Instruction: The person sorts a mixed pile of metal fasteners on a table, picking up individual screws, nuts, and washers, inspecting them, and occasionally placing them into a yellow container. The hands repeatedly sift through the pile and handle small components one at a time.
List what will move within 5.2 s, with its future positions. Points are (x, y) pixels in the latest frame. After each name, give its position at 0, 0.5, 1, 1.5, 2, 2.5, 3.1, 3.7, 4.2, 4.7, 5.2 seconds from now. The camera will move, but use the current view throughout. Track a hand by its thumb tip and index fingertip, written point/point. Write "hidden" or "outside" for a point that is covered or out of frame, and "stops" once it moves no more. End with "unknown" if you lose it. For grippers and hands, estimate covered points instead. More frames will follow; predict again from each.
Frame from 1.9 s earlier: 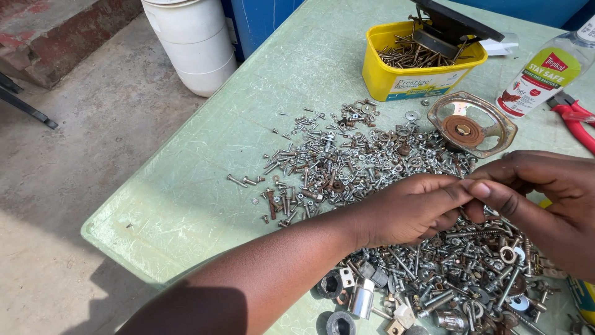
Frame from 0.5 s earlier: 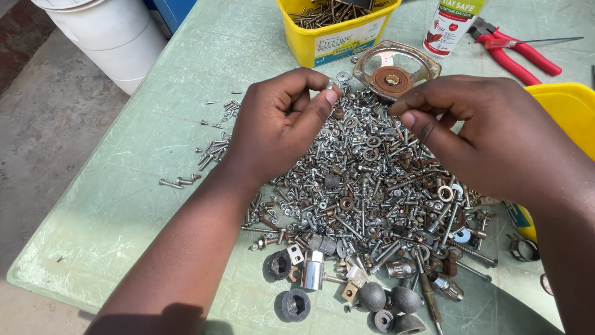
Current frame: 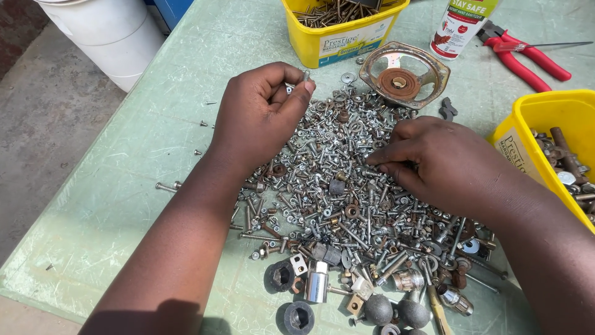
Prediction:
silver bolt with washer: (307, 77) (352, 139) (359, 153) (367, 146) hidden hidden (370, 150) (383, 140) (389, 117) (353, 156) (346, 161)
small dull metal nut: hidden hidden (378, 145) (373, 143) hidden hidden hidden hidden (383, 106) (342, 153) (333, 157)
left hand: (310, 85)/(305, 99) (356, 149)/(351, 143) (362, 163)/(355, 165) (372, 161)/(358, 168) (368, 154)/(361, 151) (368, 163)/(361, 155) (367, 153)/(359, 148) (383, 149)/(380, 146) (359, 111)/(378, 92) (268, 74)/(345, 87) (282, 75)/(372, 85)
right hand: (386, 168)/(369, 160) (386, 167)/(382, 166) (384, 148)/(381, 150) (380, 149)/(374, 135) (369, 154)/(383, 153) (366, 169)/(377, 150) (378, 159)/(385, 149) (384, 146)/(391, 145) (391, 132)/(375, 145) (361, 167)/(390, 179) (356, 174)/(384, 182)

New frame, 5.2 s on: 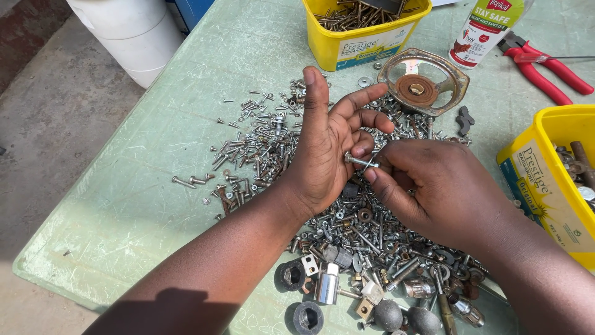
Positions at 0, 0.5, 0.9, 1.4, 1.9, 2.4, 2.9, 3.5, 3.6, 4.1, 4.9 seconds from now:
silver bolt with washer: (362, 163) (363, 167) (364, 167) (379, 134) (368, 153) (371, 151) (381, 156) (382, 155) (380, 155) (371, 154) (412, 120)
small dull metal nut: (349, 158) (351, 160) (362, 147) (376, 131) (357, 152) (362, 149) (378, 157) (380, 154) (376, 155) (362, 153) (402, 116)
shiny hex nut: hidden hidden hidden hidden (337, 152) (343, 148) (350, 153) (353, 153) (352, 153) (352, 153) hidden
left hand: (304, 75)/(391, 88) (302, 74)/(404, 94) (318, 76)/(401, 105) (336, 83)/(376, 107) (296, 69)/(374, 94) (258, 81)/(364, 69) (260, 85)/(369, 69) (264, 84)/(374, 67) (265, 84)/(374, 66) (266, 82)/(375, 68) (322, 74)/(357, 97)
right hand: (371, 176)/(399, 186) (377, 183)/(397, 187) (376, 179)/(397, 183) (393, 146)/(374, 169) (381, 156)/(384, 183) (381, 155)/(373, 179) (386, 155)/(400, 196) (386, 154)/(401, 195) (386, 156)/(400, 195) (382, 159)/(375, 185) (424, 121)/(406, 147)

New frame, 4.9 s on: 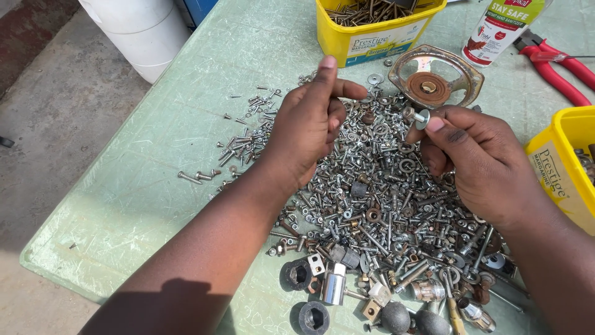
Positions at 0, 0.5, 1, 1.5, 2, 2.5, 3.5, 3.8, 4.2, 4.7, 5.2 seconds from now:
silver bolt with washer: (419, 117) (414, 132) (409, 140) (426, 115) (409, 138) (443, 225) (440, 179) (453, 201) (456, 200) (465, 199) (436, 139)
small dull metal nut: (409, 113) (430, 124) (427, 143) (426, 103) (418, 122) (454, 220) (452, 183) (463, 207) hidden hidden hidden
left hand: (329, 68)/(363, 93) (403, 142)/(381, 160) (395, 140)/(363, 157) (432, 148)/(440, 96) (408, 156)/(381, 172) (435, 232)/(403, 234) (427, 173)/(401, 198) (444, 190)/(415, 208) (446, 194)/(417, 212) (456, 194)/(423, 218) (413, 129)/(403, 169)
right hand: (432, 118)/(413, 145) (430, 128)/(445, 153) (426, 148)/(428, 159) (439, 120)/(423, 155) (430, 135)/(427, 142) (464, 220)/(453, 231) (454, 195)/(447, 178) (460, 209)/(468, 216) (480, 204)/(470, 222) (479, 202)/(464, 212) (498, 182)/(494, 187)

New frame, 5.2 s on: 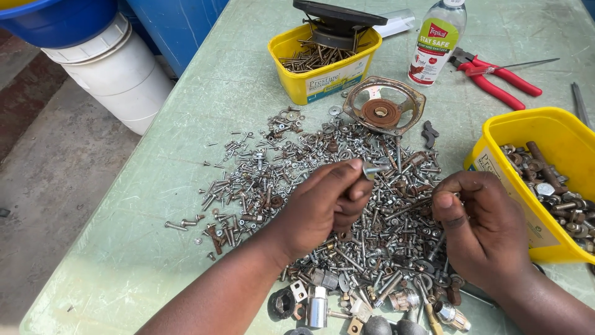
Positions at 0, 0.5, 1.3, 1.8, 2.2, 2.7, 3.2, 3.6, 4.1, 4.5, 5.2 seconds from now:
silver bolt with washer: (374, 169) (284, 102) (290, 107) (300, 106) (305, 109) (309, 115) (315, 122) (319, 127) (325, 133) (332, 141) (340, 149)
small brownish nut: hidden hidden hidden hidden hidden hidden hidden hidden (348, 189) (361, 154) (361, 146)
left hand: (354, 163)/(351, 200) (270, 107)/(288, 131) (306, 121)/(304, 130) (311, 123)/(301, 144) (315, 126)/(294, 148) (319, 131)/(299, 153) (323, 139)/(305, 156) (324, 142)/(311, 157) (327, 147)/(308, 164) (329, 153)/(313, 172) (323, 152)/(326, 178)
right hand: (442, 196)/(443, 201) (443, 173)/(435, 167) (428, 179)/(425, 173) (433, 175)/(421, 171) (411, 205)/(403, 199) (373, 228)/(371, 222) (346, 206)/(340, 203) (344, 213)/(328, 200) (353, 194)/(355, 189) (362, 161)/(362, 146) (368, 153)/(360, 136)

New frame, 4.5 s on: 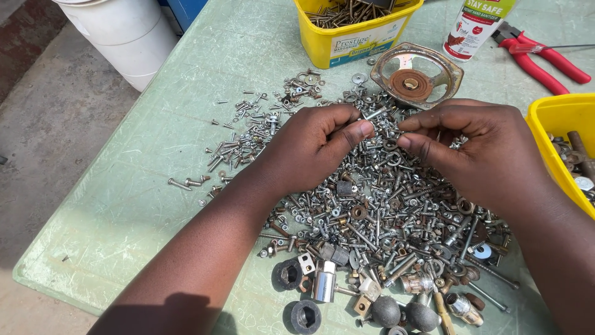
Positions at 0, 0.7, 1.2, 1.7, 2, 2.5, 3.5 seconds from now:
silver bolt with washer: (374, 114) (386, 124) (390, 128) (391, 132) (398, 132) (403, 135) (398, 128)
small brownish nut: (401, 134) (403, 124) (403, 125) (407, 133) (413, 131) stops
left hand: (369, 128)/(346, 148) (368, 126)/(363, 156) (374, 130)/(364, 162) (376, 127)/(359, 158) (382, 131)/(362, 161) (390, 131)/(375, 168) (384, 126)/(364, 153)
right hand: (401, 142)/(403, 124) (410, 133)/(403, 112) (403, 138)/(398, 115) (400, 146)/(404, 119) (407, 135)/(404, 123) (422, 126)/(423, 144) (403, 139)/(415, 117)

